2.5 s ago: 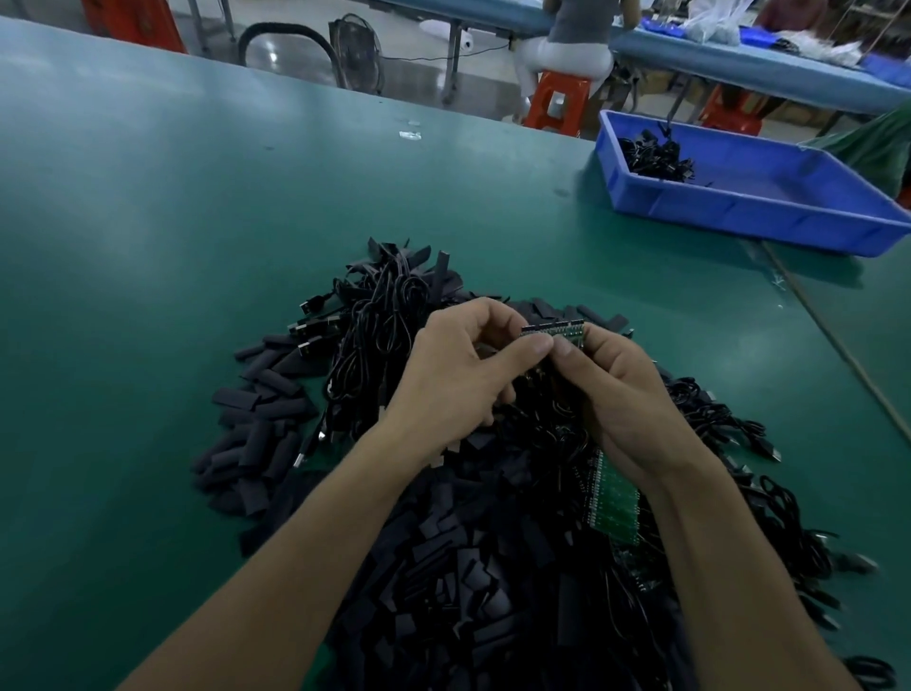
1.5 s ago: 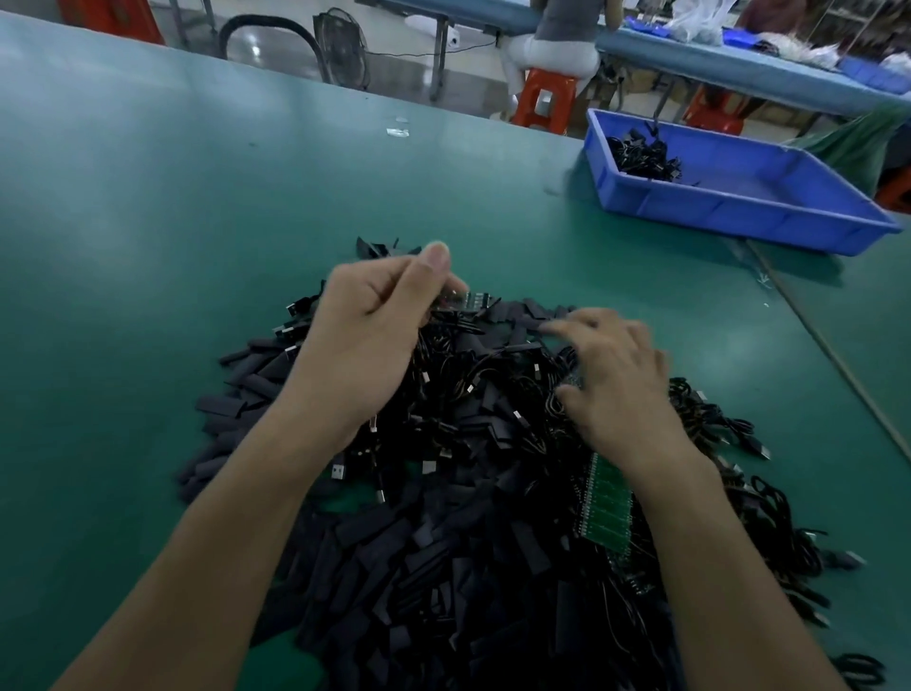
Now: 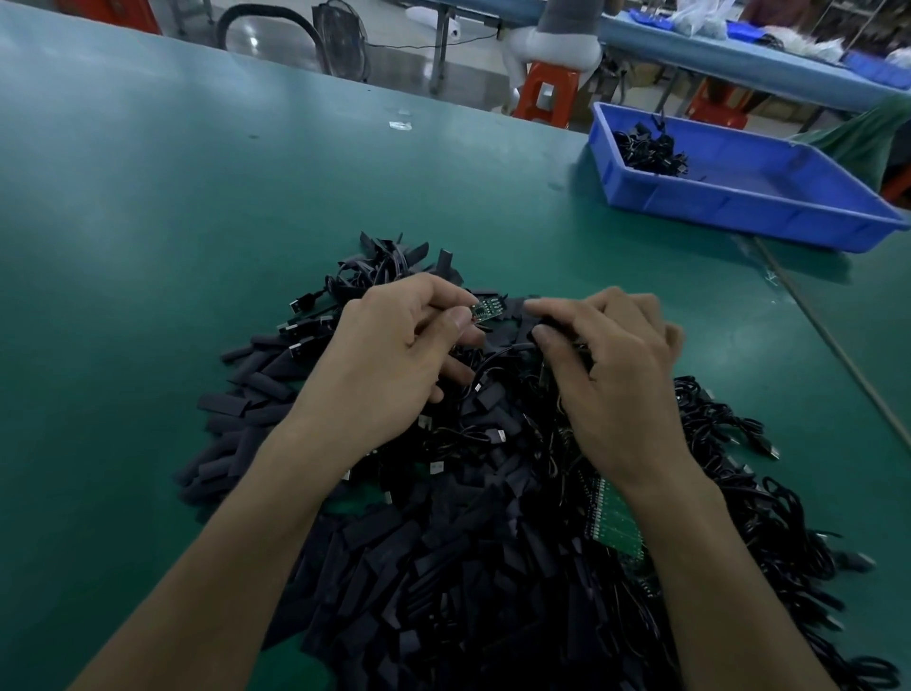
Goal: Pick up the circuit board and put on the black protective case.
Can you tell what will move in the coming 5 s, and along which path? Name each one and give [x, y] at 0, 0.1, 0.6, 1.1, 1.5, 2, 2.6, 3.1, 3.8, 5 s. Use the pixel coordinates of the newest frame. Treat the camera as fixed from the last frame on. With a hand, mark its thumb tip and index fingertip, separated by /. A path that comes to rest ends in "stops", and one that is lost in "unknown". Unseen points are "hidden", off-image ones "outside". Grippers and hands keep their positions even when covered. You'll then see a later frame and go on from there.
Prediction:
small green circuit board with black cable: [487, 308] [486, 309] [489, 318] [495, 327] [501, 330] [499, 337] [498, 339] [494, 339] [493, 344] hidden
black protective sleeve: [552, 325] [558, 316] [557, 328] [553, 335] [556, 338] [547, 339] [538, 342] [542, 345] [531, 345] [537, 298]
left hand: [461, 309]/[482, 305] [462, 310]/[484, 309] [467, 318]/[488, 313] [468, 325]/[489, 321] [472, 326]/[492, 324] [472, 333]/[493, 333] [480, 333]/[478, 331] [475, 336]/[476, 362] [477, 344]/[483, 367] [508, 332]/[517, 352]
right hand: [541, 323]/[530, 298] [553, 314]/[543, 300] [540, 336]/[544, 309] [529, 342]/[533, 319] [531, 338]/[535, 323] [524, 349]/[526, 318] [511, 352]/[508, 323] [511, 349]/[512, 327] [502, 349]/[505, 328] [516, 308]/[545, 268]

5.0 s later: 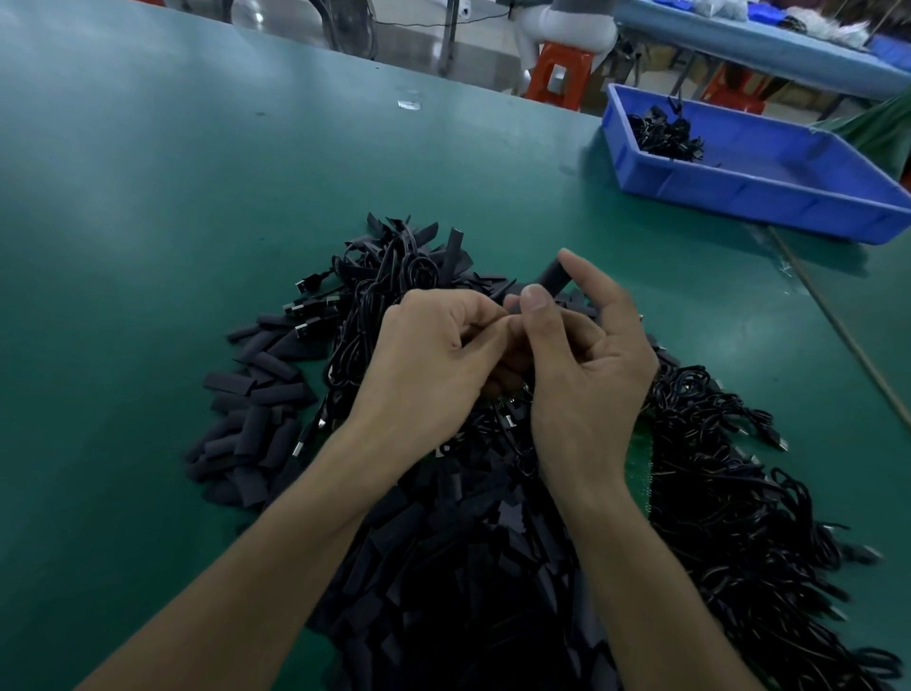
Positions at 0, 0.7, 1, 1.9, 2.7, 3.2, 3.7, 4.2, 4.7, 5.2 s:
black protective sleeve: [551, 279] [439, 160] [429, 234] hidden hidden hidden hidden hidden hidden hidden
small green circuit board with black cable: hidden [491, 371] [516, 332] [568, 308] [476, 269] [486, 289] [482, 299] [490, 310] stops
black protective sleeve: hidden hidden hidden hidden hidden hidden [532, 378] [547, 312] [554, 316] [546, 317]
small green circuit board with black cable: hidden hidden [533, 331] [591, 306] hidden hidden [507, 449] stops
small green circuit board with black cable: hidden hidden [543, 329] [606, 305] hidden hidden [511, 440] stops
left hand: [520, 314]/[528, 335] [424, 180]/[423, 222] [428, 219]/[402, 231] [577, 325]/[559, 333] [459, 255]/[478, 290] [457, 297]/[477, 294] [458, 303]/[478, 301] [466, 312]/[487, 306] [461, 304]/[488, 306] [462, 305]/[494, 310]
right hand: [529, 289]/[561, 248] [493, 361]/[508, 370] [520, 340]/[529, 343] [584, 313]/[566, 331] [517, 433]/[514, 388] [498, 399]/[528, 407] [519, 375]/[507, 374] [534, 315]/[527, 290] [522, 317]/[533, 295] [516, 328]/[525, 294]

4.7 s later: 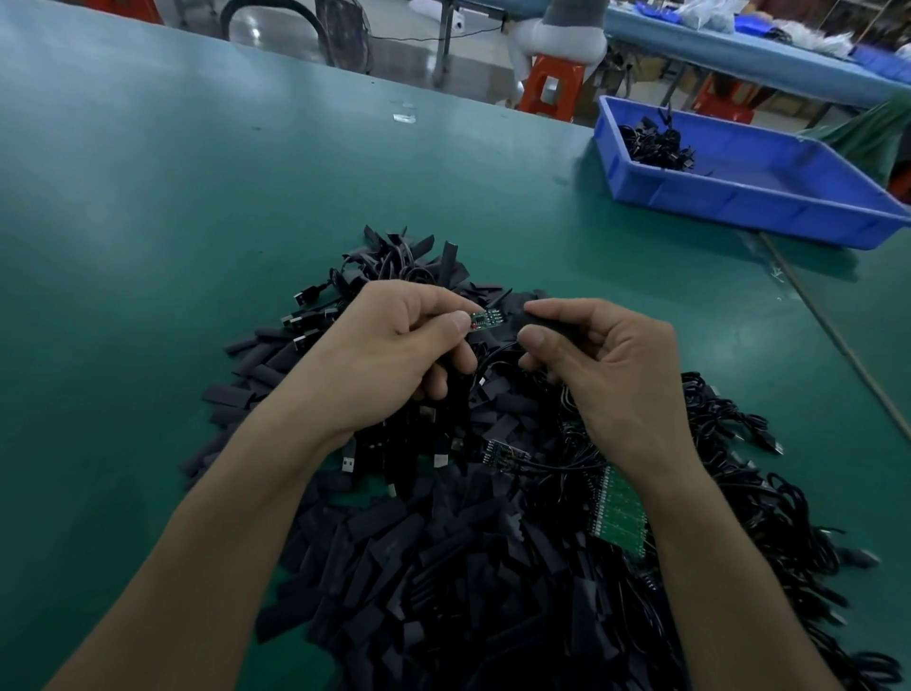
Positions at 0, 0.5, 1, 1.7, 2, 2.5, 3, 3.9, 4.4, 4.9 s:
small green circuit board with black cable: [487, 319] [488, 324] [482, 331] [494, 329] [494, 326] [499, 331] [499, 338] hidden hidden hidden
black protective sleeve: [548, 326] [540, 328] [530, 336] [539, 335] [539, 333] [547, 337] [544, 341] [525, 326] [526, 299] [515, 289]
left hand: [457, 316]/[483, 317] [458, 317]/[489, 321] [457, 320]/[489, 327] [486, 344]/[470, 334] [483, 333]/[478, 349] [482, 340]/[482, 351] [487, 341]/[485, 358] [489, 343]/[491, 361] [501, 328]/[505, 353] [497, 318]/[503, 343]
right hand: [516, 328]/[527, 306] [511, 339]/[519, 306] [504, 351]/[509, 312] [513, 336]/[513, 317] [515, 339]/[515, 311] [513, 336]/[517, 317] [508, 338]/[509, 326] [510, 328]/[535, 288] [510, 310]/[540, 271] [499, 302]/[528, 260]

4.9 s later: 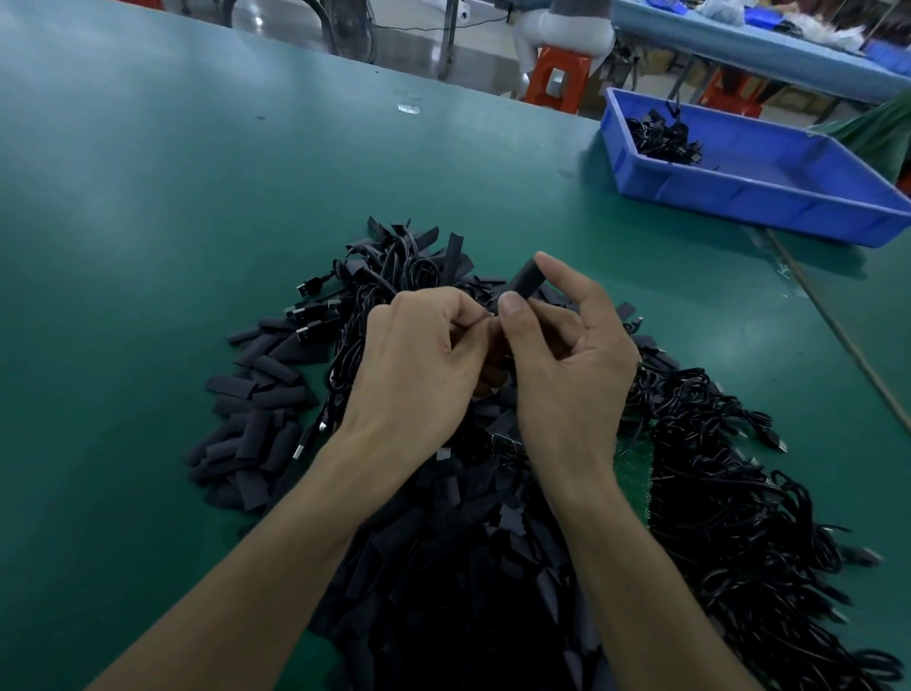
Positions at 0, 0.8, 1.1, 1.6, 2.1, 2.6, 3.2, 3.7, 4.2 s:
black protective sleeve: [522, 281] [402, 187] [411, 220] hidden hidden hidden hidden hidden hidden
small green circuit board with black cable: [507, 447] [514, 432] [539, 344] [569, 322] [592, 336] [576, 304] [482, 215] [484, 217] [478, 227]
small green circuit board with black cable: [510, 440] [541, 368] [553, 339] [586, 321] [606, 336] [649, 341] hidden hidden [513, 461]
left hand: [503, 310]/[509, 335] [413, 199]/[400, 225] [429, 225]/[400, 241] [576, 326]/[540, 314] [588, 342]/[568, 353] [583, 317]/[574, 328] [448, 228]/[499, 215] [454, 238]/[458, 231] [458, 242]/[456, 234]
right hand: [506, 293]/[536, 252] [502, 426]/[497, 427] [530, 351]/[543, 349] [569, 329]/[564, 340] [602, 328]/[583, 343] [641, 298]/[637, 322] [524, 430]/[538, 440] [482, 419]/[527, 415] [493, 425]/[506, 394]

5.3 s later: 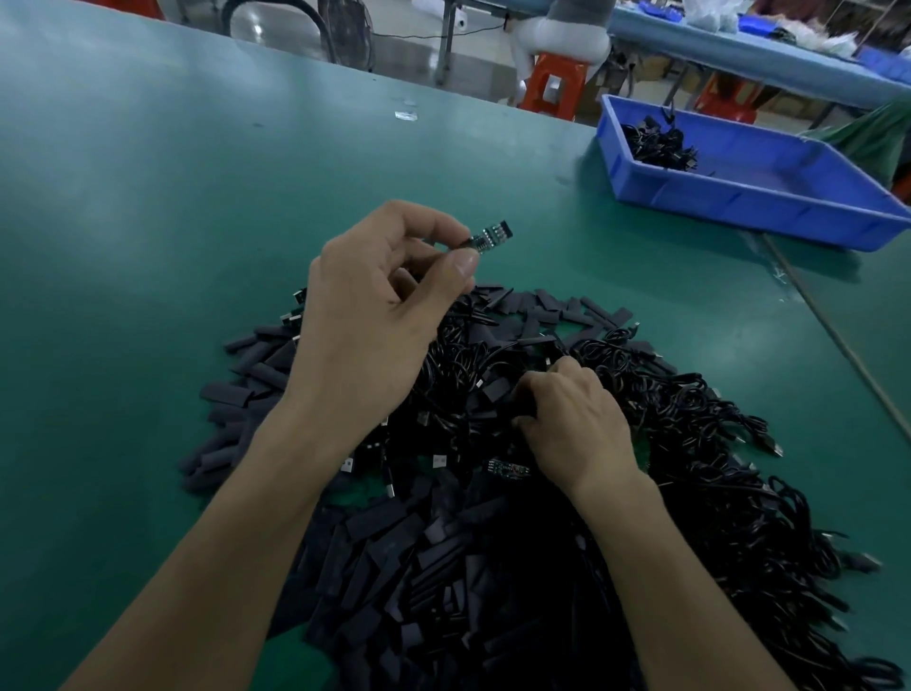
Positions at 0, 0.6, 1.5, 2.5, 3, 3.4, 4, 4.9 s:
small green circuit board with black cable: [490, 237] [508, 298] [515, 309] [514, 330] [513, 317] [509, 321] [503, 337] hidden
black protective sleeve: [525, 402] [553, 312] [571, 312] [558, 331] [562, 329] [554, 329] [545, 336] [545, 280]
left hand: [471, 247]/[470, 236] [491, 303]/[487, 295] [491, 313]/[498, 307] [497, 330]/[503, 324] [495, 313]/[483, 341] [493, 324]/[490, 347] [497, 342]/[489, 360] [524, 324]/[519, 346]
right hand: [515, 409]/[519, 393] [556, 315]/[550, 299] [542, 314]/[547, 293] [540, 338]/[528, 304] [536, 321]/[530, 303] [527, 327]/[526, 302] [522, 331]/[515, 312] [527, 292]/[553, 248]

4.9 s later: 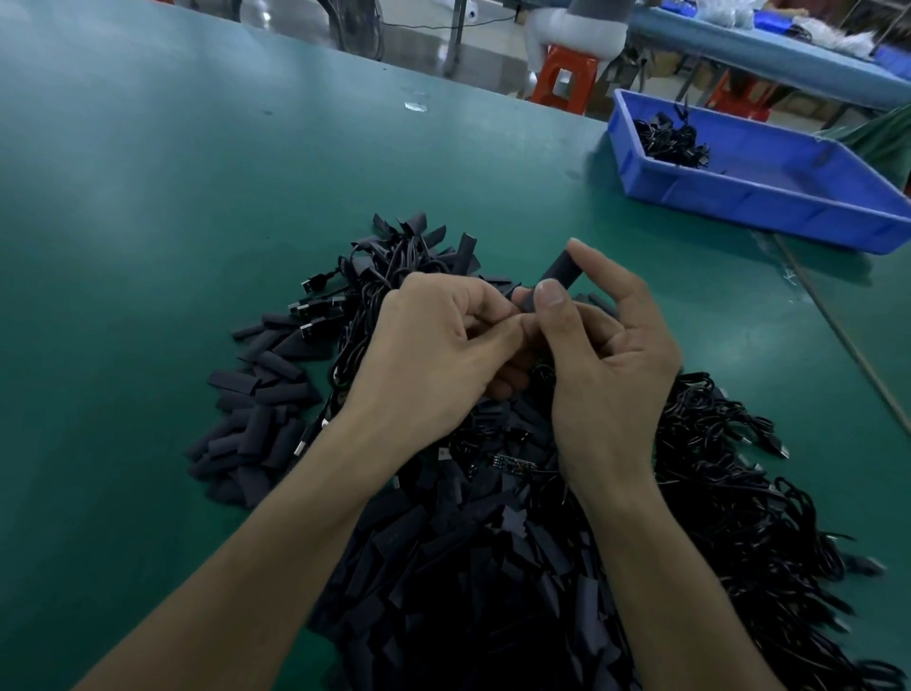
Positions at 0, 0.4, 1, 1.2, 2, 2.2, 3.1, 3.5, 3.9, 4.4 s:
black protective sleeve: [559, 274] [624, 258] [432, 228] hidden hidden hidden hidden hidden hidden hidden
small green circuit board with black cable: [514, 464] [514, 464] [507, 467] [536, 384] [556, 177] [525, 197] [517, 295] [510, 287] [507, 285] [509, 293]
black protective sleeve: hidden hidden hidden hidden hidden hidden hidden hidden [537, 395] [556, 306]
left hand: [536, 318]/[530, 340] [543, 326]/[532, 352] [436, 206]/[428, 216] [442, 189]/[431, 203] [505, 196]/[519, 267] [480, 214]/[505, 276] [482, 301]/[498, 280] [475, 294]/[492, 280] [471, 295]/[486, 278] [471, 296]/[486, 285]
right hand: [541, 285]/[568, 241] [625, 249]/[647, 231] [513, 467]/[514, 459] [525, 384]/[530, 383] [543, 351]/[541, 351] [513, 410]/[522, 389] [553, 332]/[554, 310] [526, 387]/[520, 374] [546, 398]/[540, 393] [554, 316]/[550, 289]

